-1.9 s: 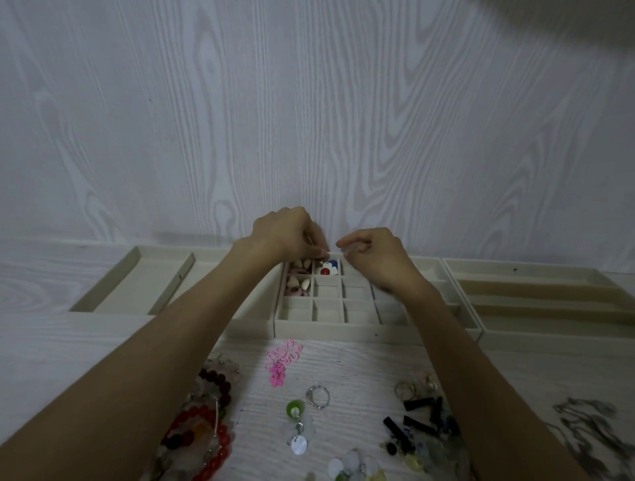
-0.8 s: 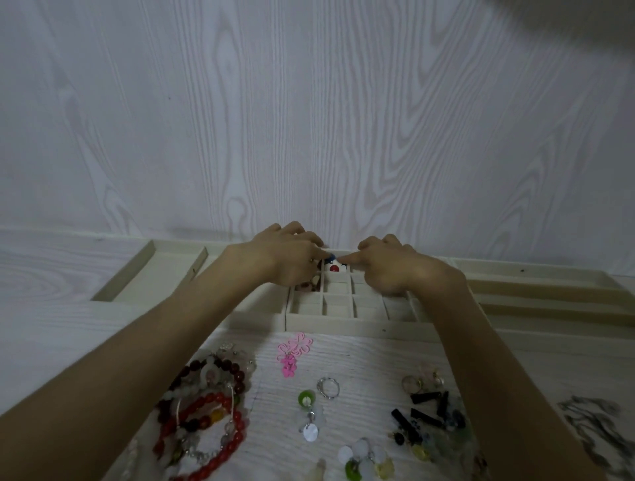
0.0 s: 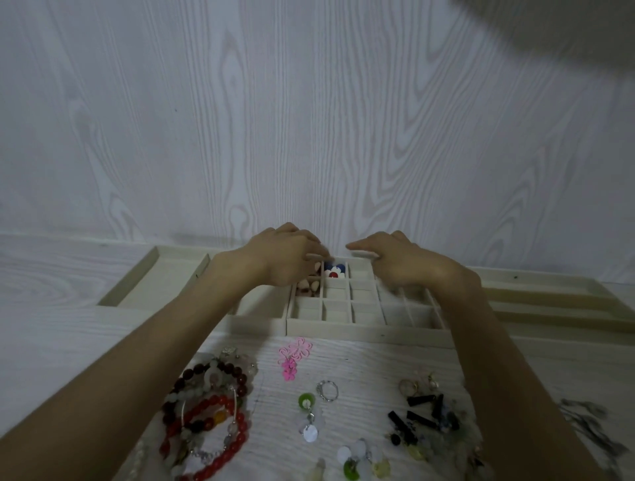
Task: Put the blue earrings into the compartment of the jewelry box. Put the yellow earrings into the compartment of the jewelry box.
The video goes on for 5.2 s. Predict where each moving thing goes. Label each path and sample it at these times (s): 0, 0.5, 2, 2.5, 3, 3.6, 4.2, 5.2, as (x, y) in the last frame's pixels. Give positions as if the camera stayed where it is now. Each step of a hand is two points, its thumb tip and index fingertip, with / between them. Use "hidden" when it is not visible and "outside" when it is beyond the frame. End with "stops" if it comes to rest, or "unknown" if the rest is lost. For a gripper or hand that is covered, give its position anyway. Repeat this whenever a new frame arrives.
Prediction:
yellow flower earring: (316, 471) (316, 471) (334, 425) (346, 344) (335, 280) (337, 285) (336, 287) (337, 291)
yellow flower earring: hidden hidden hidden hidden outside (202, 432) (137, 347) (349, 249)
left hand: (315, 259)/(333, 251) (283, 323)/(312, 317) (338, 406)/(318, 433) (340, 342)/(338, 341) (324, 474)/(316, 435) (287, 348)/(295, 330) (246, 286)/(261, 280) (348, 244)/(344, 254)
right hand: (377, 262)/(343, 241) (366, 358)/(340, 354) (332, 446)/(346, 426) (342, 351)/(338, 320) (329, 286)/(333, 276) (334, 287)/(336, 275) (336, 285)/(339, 277) (350, 239)/(351, 234)

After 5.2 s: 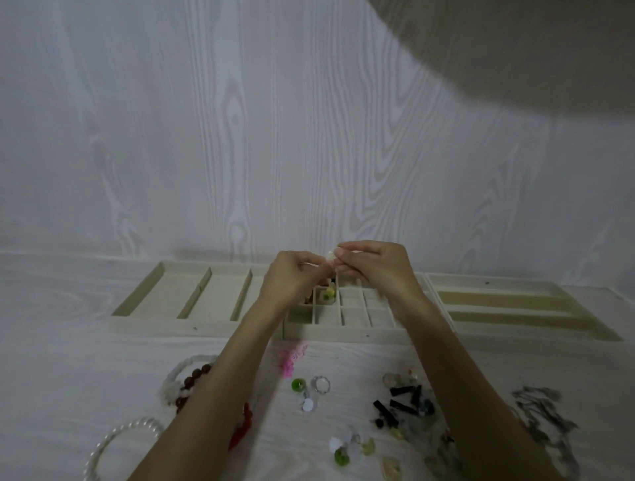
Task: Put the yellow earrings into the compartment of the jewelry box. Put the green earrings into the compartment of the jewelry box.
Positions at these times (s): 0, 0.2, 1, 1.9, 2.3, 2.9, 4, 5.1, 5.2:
yellow flower earring: (332, 259) (331, 278) (323, 294) stops
green earring with white discs: (341, 450) (341, 450) (341, 450) (341, 450) (341, 450) (341, 450) (341, 450) (331, 355) (336, 350)
left hand: (336, 257)/(332, 266) (332, 280)/(329, 283) (297, 288)/(318, 276) (311, 289)/(327, 286) (319, 289)/(332, 285) (298, 279)/(316, 275) (272, 301)/(292, 298) (308, 335)/(326, 337) (322, 349)/(333, 339)
right hand: (337, 252)/(338, 248) (333, 268)/(336, 262) (326, 290)/(329, 287) (358, 290)/(328, 283) (351, 286)/(327, 285) (328, 297)/(330, 294) (351, 332)/(328, 331) (334, 356)/(328, 346) (336, 350)/(331, 341)

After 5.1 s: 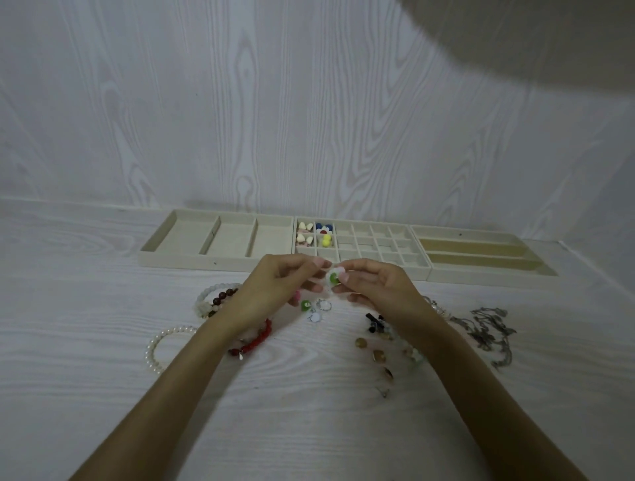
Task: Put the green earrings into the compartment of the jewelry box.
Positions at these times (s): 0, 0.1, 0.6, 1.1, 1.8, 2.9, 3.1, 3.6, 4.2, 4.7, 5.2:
green earring with white discs: (335, 277) (339, 274) (339, 283) (358, 275) (384, 251) (348, 226) stops
left hand: (318, 259)/(332, 263) (330, 270)/(337, 265) (340, 285)/(345, 269) (364, 257)/(360, 258) (361, 252)/(389, 233) (352, 221)/(348, 219) (345, 230)/(345, 225) (330, 218)/(342, 221) (328, 225)/(345, 228) (340, 220)/(350, 223) (322, 216)/(338, 216)
right hand: (338, 276)/(333, 270) (340, 272)/(335, 267) (338, 278)/(328, 274) (362, 267)/(355, 251) (391, 248)/(385, 235) (347, 216)/(350, 216) (344, 221)/(349, 221) (344, 227)/(348, 223) (369, 218)/(349, 224) (365, 218)/(344, 227) (369, 221)/(352, 226)

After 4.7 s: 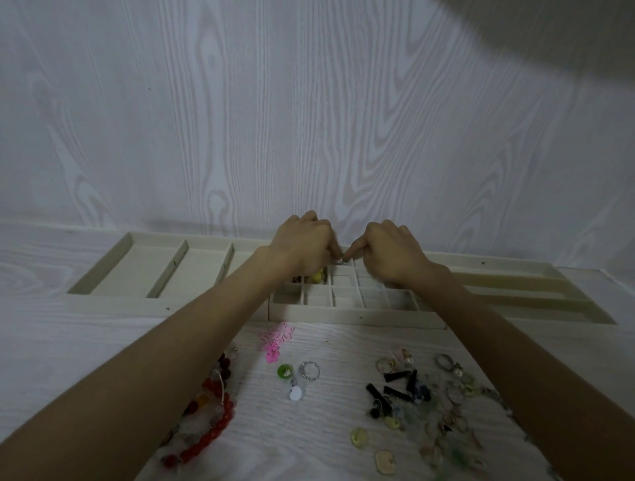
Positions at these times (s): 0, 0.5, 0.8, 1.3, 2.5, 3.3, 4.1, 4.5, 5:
green earring with white discs: (291, 382) (291, 382) (291, 382) (285, 339) (347, 238) (344, 258) (341, 257) (342, 259) (338, 255)
left hand: (335, 247)/(347, 249) (311, 244)/(332, 242) (274, 333)/(288, 346) (260, 324)/(283, 317) (349, 234)/(348, 226) (341, 253)/(339, 246) (330, 242)/(343, 246) (323, 253)/(343, 256) (314, 243)/(341, 245)
right hand: (365, 244)/(340, 254) (371, 250)/(350, 257) (299, 360)/(291, 355) (285, 330)/(277, 321) (349, 217)/(352, 218) (376, 230)/(367, 227) (368, 249)/(341, 244) (364, 247)/(337, 243) (361, 251)/(336, 253)

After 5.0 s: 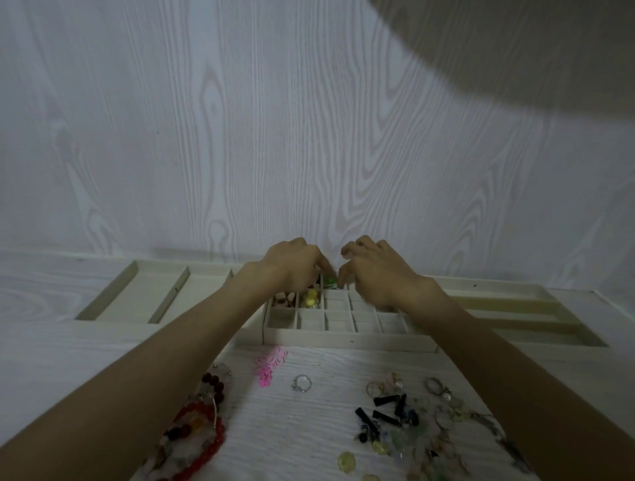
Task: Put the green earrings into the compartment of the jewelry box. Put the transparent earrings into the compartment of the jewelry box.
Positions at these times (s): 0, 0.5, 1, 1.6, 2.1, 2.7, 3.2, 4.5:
transparent pale green earring: (401, 443) (401, 443) (401, 443) (401, 443) (392, 447) (400, 369) (345, 263) (336, 296)
left hand: (308, 268)/(335, 269) (314, 271)/(337, 274) (279, 306)/(302, 305) (388, 407)/(414, 412) (331, 389)/(362, 414) (393, 373)/(398, 351) (340, 258)/(339, 257) (332, 289)/(340, 283)
right hand: (353, 275)/(330, 277) (354, 273)/(332, 275) (397, 330)/(373, 333) (442, 419)/(424, 414) (409, 434)/(402, 421) (407, 370)/(402, 350) (351, 265)/(353, 252) (341, 302)/(340, 292)

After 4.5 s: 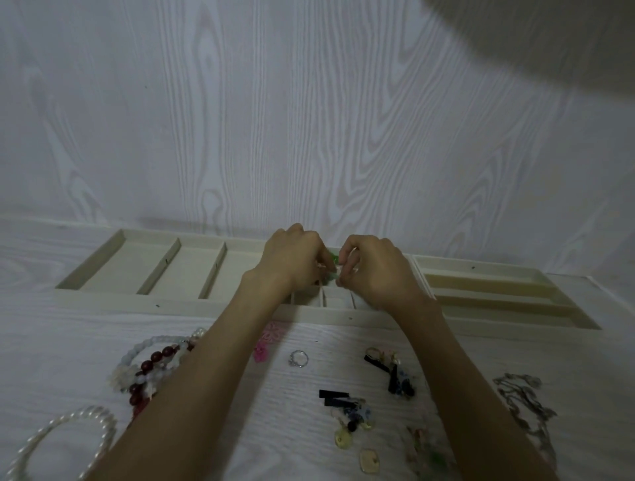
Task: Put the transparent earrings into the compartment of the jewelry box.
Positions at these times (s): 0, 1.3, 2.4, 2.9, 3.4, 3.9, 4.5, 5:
transparent pale green earring: (435, 459) (435, 459) outside (437, 355) (381, 268) (340, 263) (345, 264) (336, 278)
left hand: (330, 267)/(339, 261) (313, 255)/(337, 262) (383, 425)/(403, 429) (429, 402)/(445, 363) (380, 270)/(376, 277) (325, 262)/(333, 260) (343, 270)/(344, 262) (333, 270)/(336, 268)
right hand: (340, 280)/(339, 269) (337, 276)/(344, 268) outside/(407, 480) (444, 345)/(427, 331) (388, 267)/(379, 261) (351, 250)/(351, 247) (350, 259)/(349, 255) (345, 278)/(343, 272)

